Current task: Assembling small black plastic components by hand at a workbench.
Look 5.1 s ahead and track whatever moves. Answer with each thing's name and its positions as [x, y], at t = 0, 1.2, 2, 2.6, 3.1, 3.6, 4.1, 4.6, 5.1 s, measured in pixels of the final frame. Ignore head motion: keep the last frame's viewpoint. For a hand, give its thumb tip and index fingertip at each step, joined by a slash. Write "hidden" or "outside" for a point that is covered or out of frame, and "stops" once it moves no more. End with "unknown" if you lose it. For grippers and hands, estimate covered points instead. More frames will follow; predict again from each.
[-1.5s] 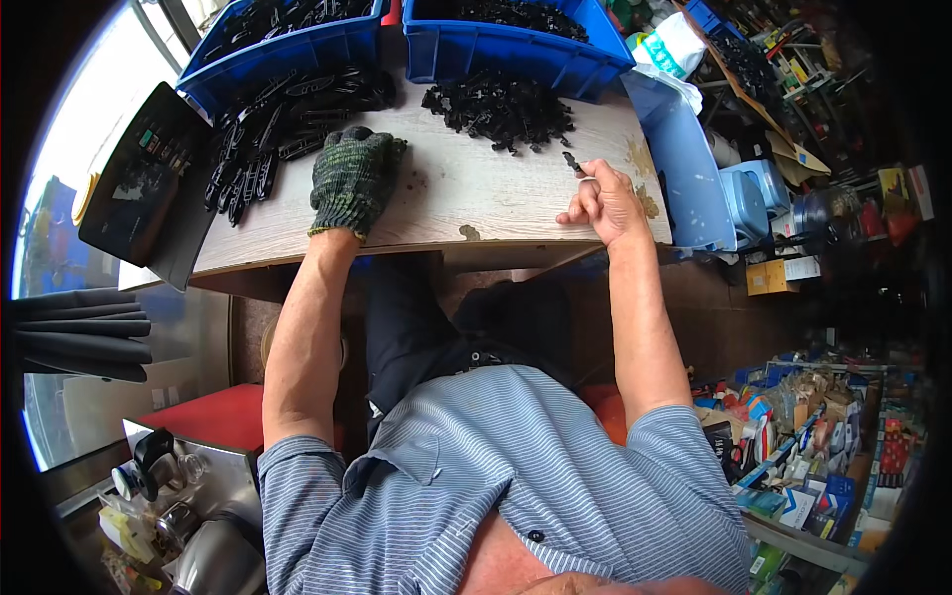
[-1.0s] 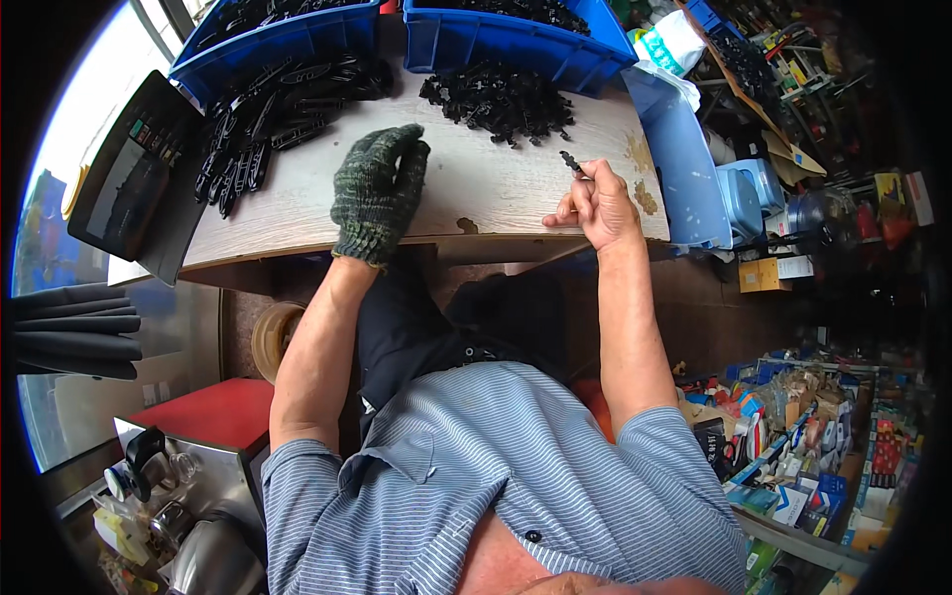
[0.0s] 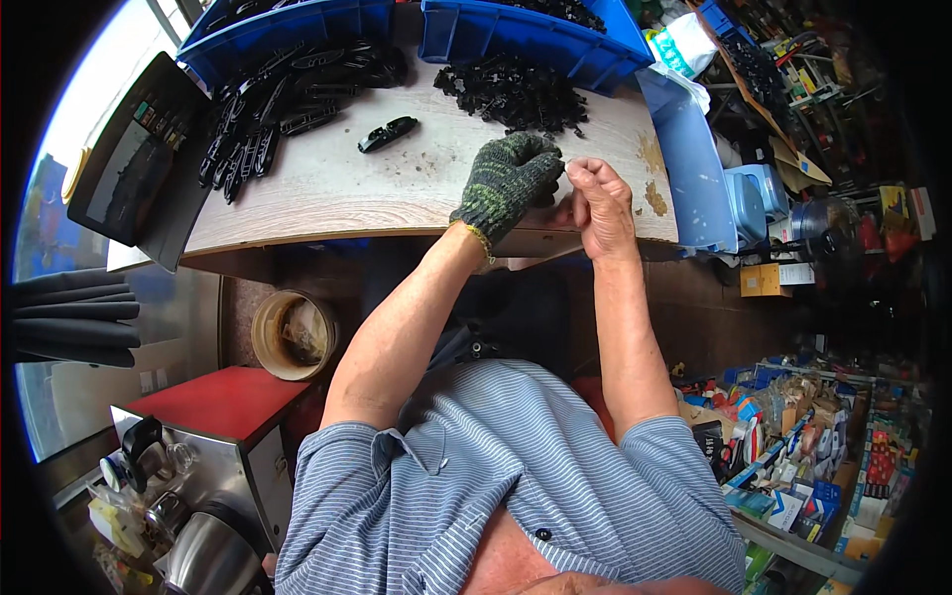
long black plastic housing: [387, 134] [422, 149] [503, 181] hidden hidden [633, 152] hidden hidden hidden
long black plastic housing: hidden hidden hidden hidden hidden hidden hidden [388, 108] [414, 129]
left hand: [559, 161]/[556, 160] [421, 165]/[411, 146] [526, 187]/[520, 179] [514, 163]/[511, 170] [516, 165]/[511, 164] [330, 120]/[326, 107] [385, 127]/[376, 117] [394, 142]/[405, 115] [420, 127]/[388, 140]
right hand: [573, 164]/[567, 167] [570, 164]/[565, 165] [532, 171]/[532, 167] [528, 163]/[528, 164] [522, 161]/[532, 182] [650, 149]/[638, 166] [600, 136]/[604, 145] [573, 131]/[577, 133] [578, 137]/[583, 144]

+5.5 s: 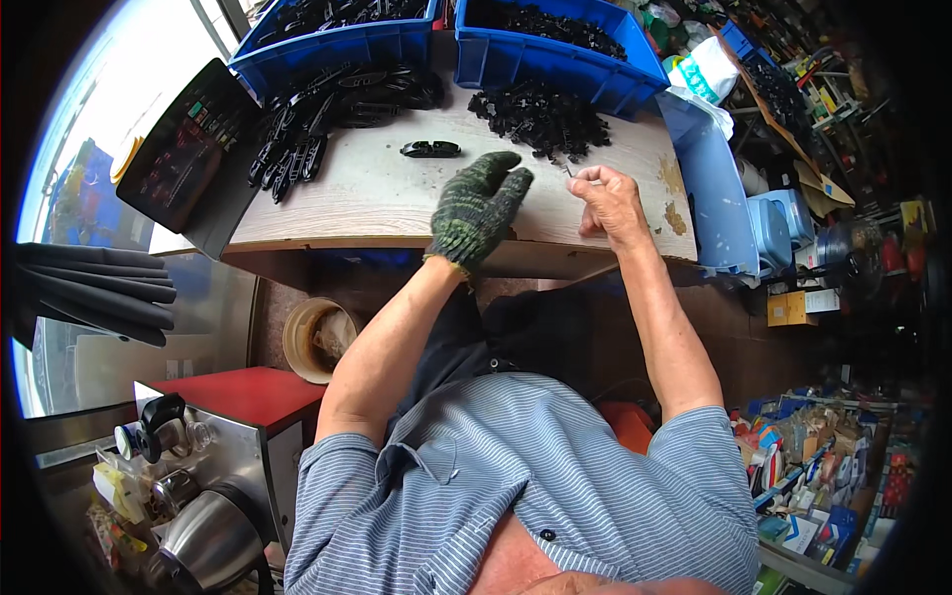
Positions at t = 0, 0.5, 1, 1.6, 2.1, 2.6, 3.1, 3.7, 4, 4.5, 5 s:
long black plastic housing: [431, 149] [431, 149] [431, 149] [462, 149] [515, 180] [517, 196] [520, 196] [525, 196] [527, 196] [522, 192] [607, 169]
small black plastic clip: [562, 165] [546, 184] [549, 185] [552, 182] [540, 178] hidden hidden hidden hidden hidden hidden
left hand: [524, 176]/[514, 162] [539, 172]/[541, 181] [540, 179]/[542, 179] [458, 174]/[458, 153] [499, 190]/[494, 174] [532, 200]/[531, 190] [523, 184]/[521, 188] [526, 187]/[522, 188] [524, 190]/[515, 183] [335, 121]/[323, 110] [355, 124]/[351, 113]
right hand: [569, 179]/[575, 183] [548, 194]/[552, 188] [554, 191]/[556, 188] [564, 183]/[565, 184] [553, 184]/[551, 182] [545, 188]/[544, 184] [537, 184]/[538, 183] [536, 182]/[550, 206] [543, 182]/[560, 209] [547, 180]/[561, 208] [628, 167]/[622, 192]

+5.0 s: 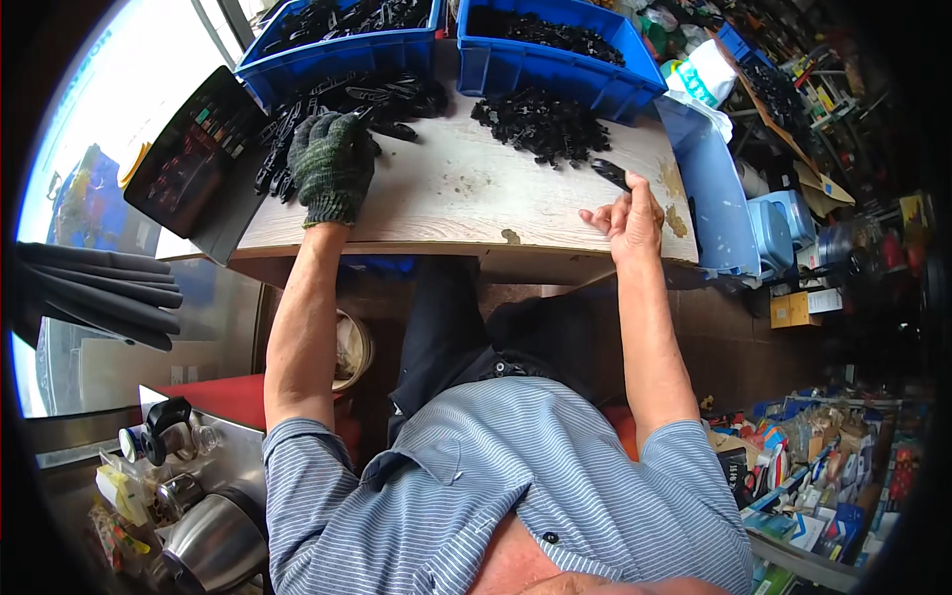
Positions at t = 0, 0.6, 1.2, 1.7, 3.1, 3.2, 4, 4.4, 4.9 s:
long black plastic housing: [361, 116] [475, 170] [469, 169] [469, 169] [485, 181] [486, 182] [531, 197] [534, 194] [539, 190]
left hand: [363, 131]/[359, 120] [481, 175]/[458, 176] [492, 194]/[492, 175] [544, 201]/[548, 179] [484, 198]/[473, 183] [481, 199]/[472, 183] [547, 204]/[546, 191] [540, 188]/[540, 188] [530, 186]/[529, 192]
right hand: [630, 171]/[625, 197] [588, 165]/[592, 173] [557, 166]/[562, 170] [558, 183]/[554, 196] [554, 182]/[556, 184] [554, 182]/[556, 183] [558, 190]/[557, 188] [553, 192]/[554, 190] [550, 180]/[554, 197]

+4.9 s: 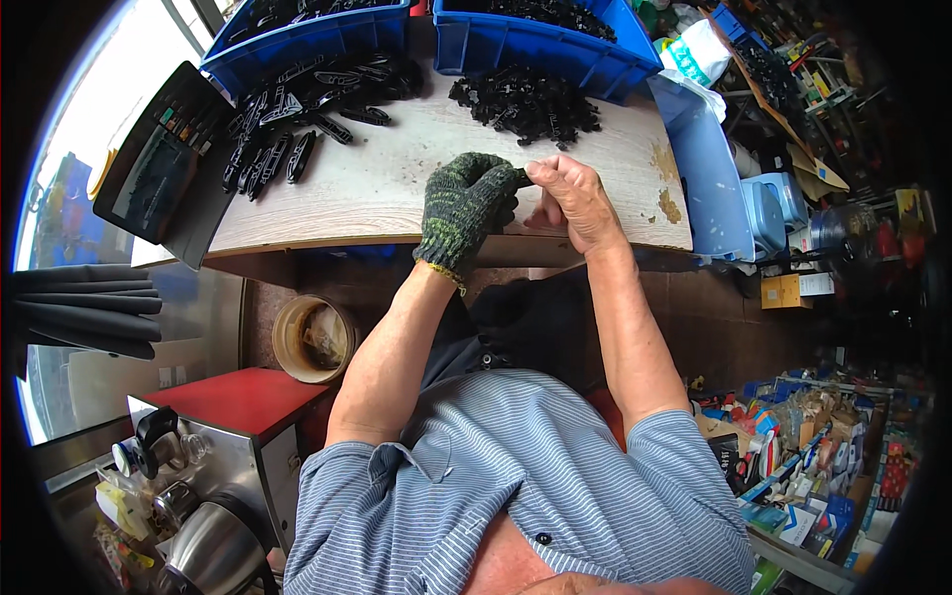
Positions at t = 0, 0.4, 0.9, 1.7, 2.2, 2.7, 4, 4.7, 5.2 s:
long black plastic housing: [521, 176] [603, 173] [670, 176] hidden hidden hidden hidden hidden hidden
long black plastic housing: [364, 113] [364, 113] [364, 113] [364, 113] [364, 113] [364, 113] [439, 142] [507, 164] [531, 180]
left hand: [511, 171]/[511, 177] [522, 174]/[521, 175] [529, 145]/[526, 135] [529, 153]/[532, 143] [526, 162]/[521, 149] [516, 171]/[512, 148] [450, 140]/[428, 130] [496, 181]/[492, 157] [547, 189]/[541, 169]
right hand: [534, 163]/[538, 181] [537, 170]/[548, 197] [689, 170]/[676, 187] [580, 159]/[583, 166] [548, 165]/[545, 161] [553, 172]/[556, 173] [562, 167]/[565, 167] [566, 164]/[563, 164] [558, 173]/[559, 170]

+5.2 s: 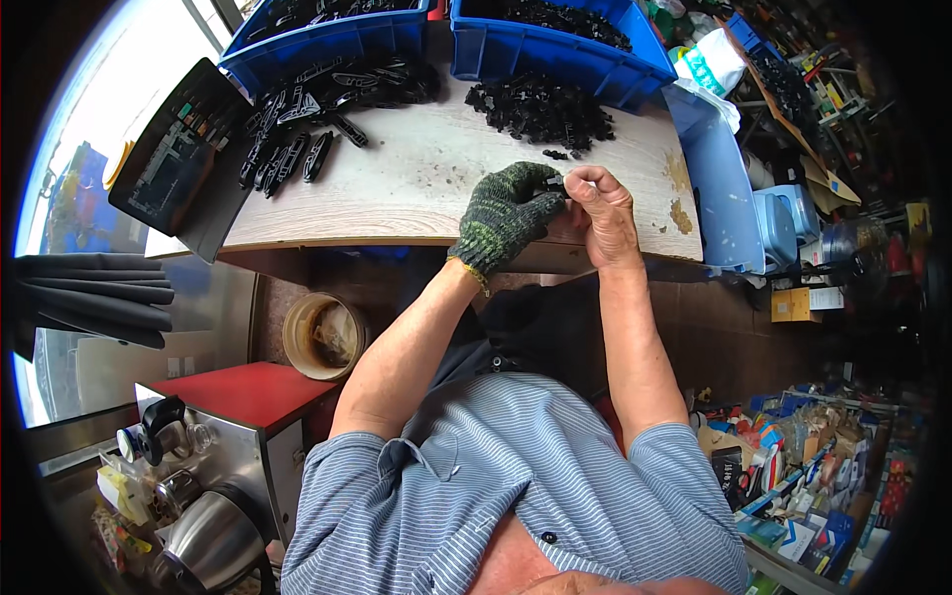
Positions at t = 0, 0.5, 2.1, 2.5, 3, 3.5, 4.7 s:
long black plastic housing: [317, 155] [317, 155] [317, 155] [317, 155] [317, 155] hidden [378, 163]
left hand: [560, 197]/[555, 176] [550, 178]/[544, 181] [561, 165]/[559, 163] [574, 177]/[568, 168] [557, 169]/[554, 163] [357, 145]/[336, 136] [379, 181]/[366, 167]

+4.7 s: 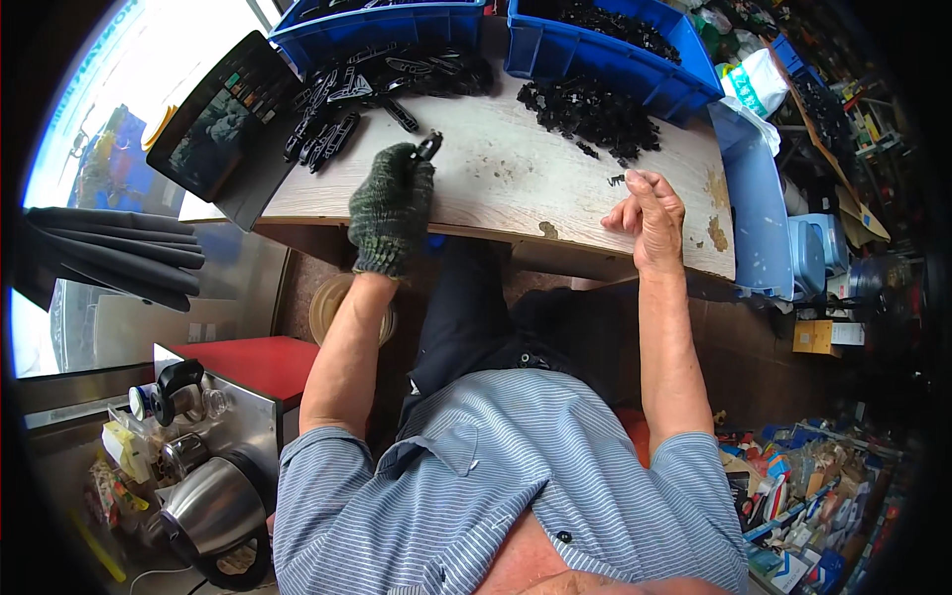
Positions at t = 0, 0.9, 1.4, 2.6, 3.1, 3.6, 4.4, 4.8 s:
long black plastic housing: [425, 149] [579, 186] hidden hidden hidden hidden hidden hidden
small black plastic clip: [616, 180] [591, 182] hidden hidden hidden hidden hidden hidden
small black plastic clip: [586, 149] [586, 149] [586, 149] [586, 149] [581, 158] [577, 167] [568, 163] [574, 176]
left hand: [425, 167]/[412, 152] [596, 198]/[586, 179] [585, 177]/[580, 183] [578, 191]/[578, 176] [581, 198]/[580, 181] [569, 171]/[567, 142] [559, 163]/[559, 154] [437, 119]/[432, 94]
right hand: [629, 177]/[629, 180] [603, 182]/[603, 179] [598, 173]/[597, 177] [645, 164]/[646, 168] [595, 157]/[601, 157] [594, 168]/[592, 177] [575, 168]/[576, 164] [589, 172]/[589, 174]

